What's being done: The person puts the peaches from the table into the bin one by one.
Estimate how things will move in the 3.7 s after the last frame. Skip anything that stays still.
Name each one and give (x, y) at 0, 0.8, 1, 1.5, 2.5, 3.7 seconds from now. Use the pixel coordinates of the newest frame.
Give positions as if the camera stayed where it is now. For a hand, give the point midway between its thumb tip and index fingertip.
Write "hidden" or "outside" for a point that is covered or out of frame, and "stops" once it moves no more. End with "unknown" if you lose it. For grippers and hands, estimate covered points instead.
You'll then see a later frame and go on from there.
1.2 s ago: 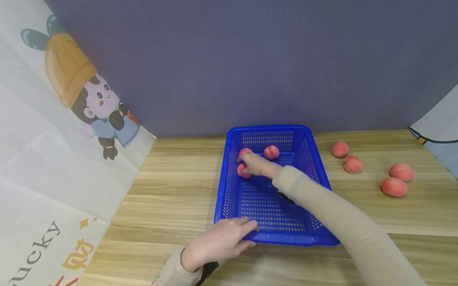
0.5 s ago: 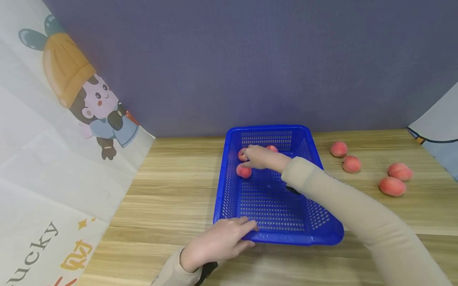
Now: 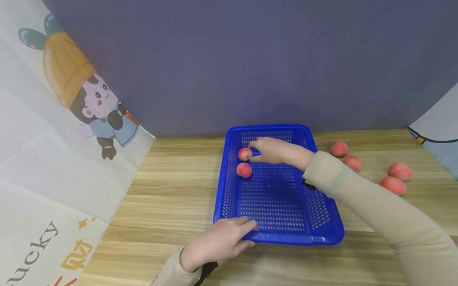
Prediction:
right hand: (251, 154) (284, 140) (294, 137) (327, 137) (375, 161) (388, 183)

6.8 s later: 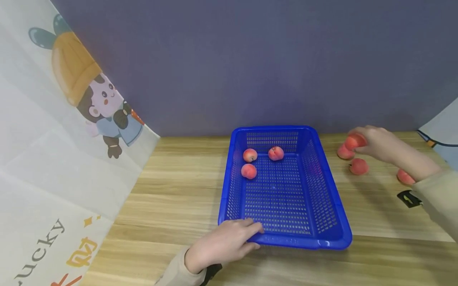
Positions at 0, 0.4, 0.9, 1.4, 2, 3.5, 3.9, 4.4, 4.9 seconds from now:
oval pink-red peach: (356, 141) (337, 132) (313, 128) (294, 135) (280, 148) (274, 165) stops
left hand: (263, 243) (263, 243) (263, 242) (264, 243) (263, 242) (262, 235) stops
right hand: (357, 143) (336, 132) (312, 128) (293, 136) (280, 150) (274, 165) stops

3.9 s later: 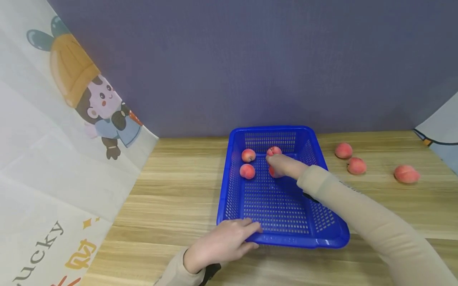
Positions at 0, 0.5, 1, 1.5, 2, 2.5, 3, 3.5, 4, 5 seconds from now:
right hand: (274, 167) (275, 170) (272, 169) (269, 164) (276, 156) (295, 145) (319, 142) (341, 143) (351, 150) (354, 163)

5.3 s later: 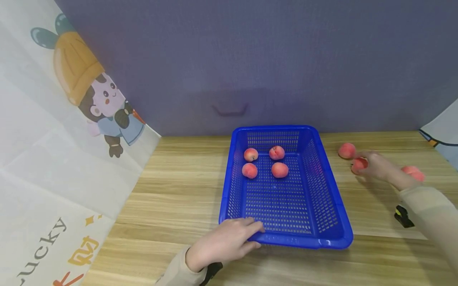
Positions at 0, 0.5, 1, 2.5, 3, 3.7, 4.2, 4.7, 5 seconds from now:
pink-red peach with stem: (360, 165) (358, 165) (358, 165) (357, 147) (347, 138) (324, 130) (303, 130) (287, 135) (278, 138)
right hand: (357, 164) (356, 165) (357, 164) (358, 148) (347, 138) (323, 130) (303, 131) (286, 137) (278, 140)

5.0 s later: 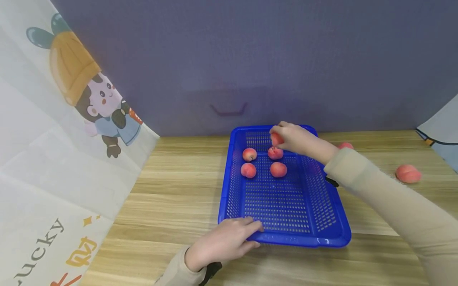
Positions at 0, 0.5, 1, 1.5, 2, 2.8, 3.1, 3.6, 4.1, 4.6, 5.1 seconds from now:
pink-red peach with stem: (277, 138) (263, 148) (256, 158) (252, 169) (251, 177) (250, 184) stops
right hand: (277, 140) (263, 151) (254, 162) (253, 170) (251, 180) (249, 187) (249, 188) (248, 190) (248, 190) (246, 187) (246, 177)

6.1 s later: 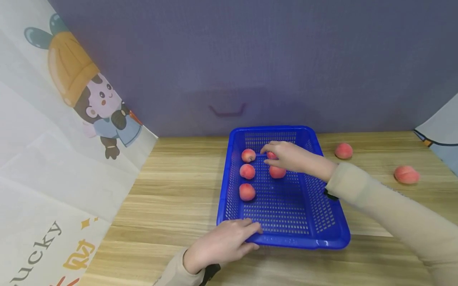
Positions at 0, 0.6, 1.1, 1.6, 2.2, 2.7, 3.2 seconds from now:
right hand: (266, 159) (296, 140) (315, 133) (328, 133) (340, 139) (342, 145) (342, 147)

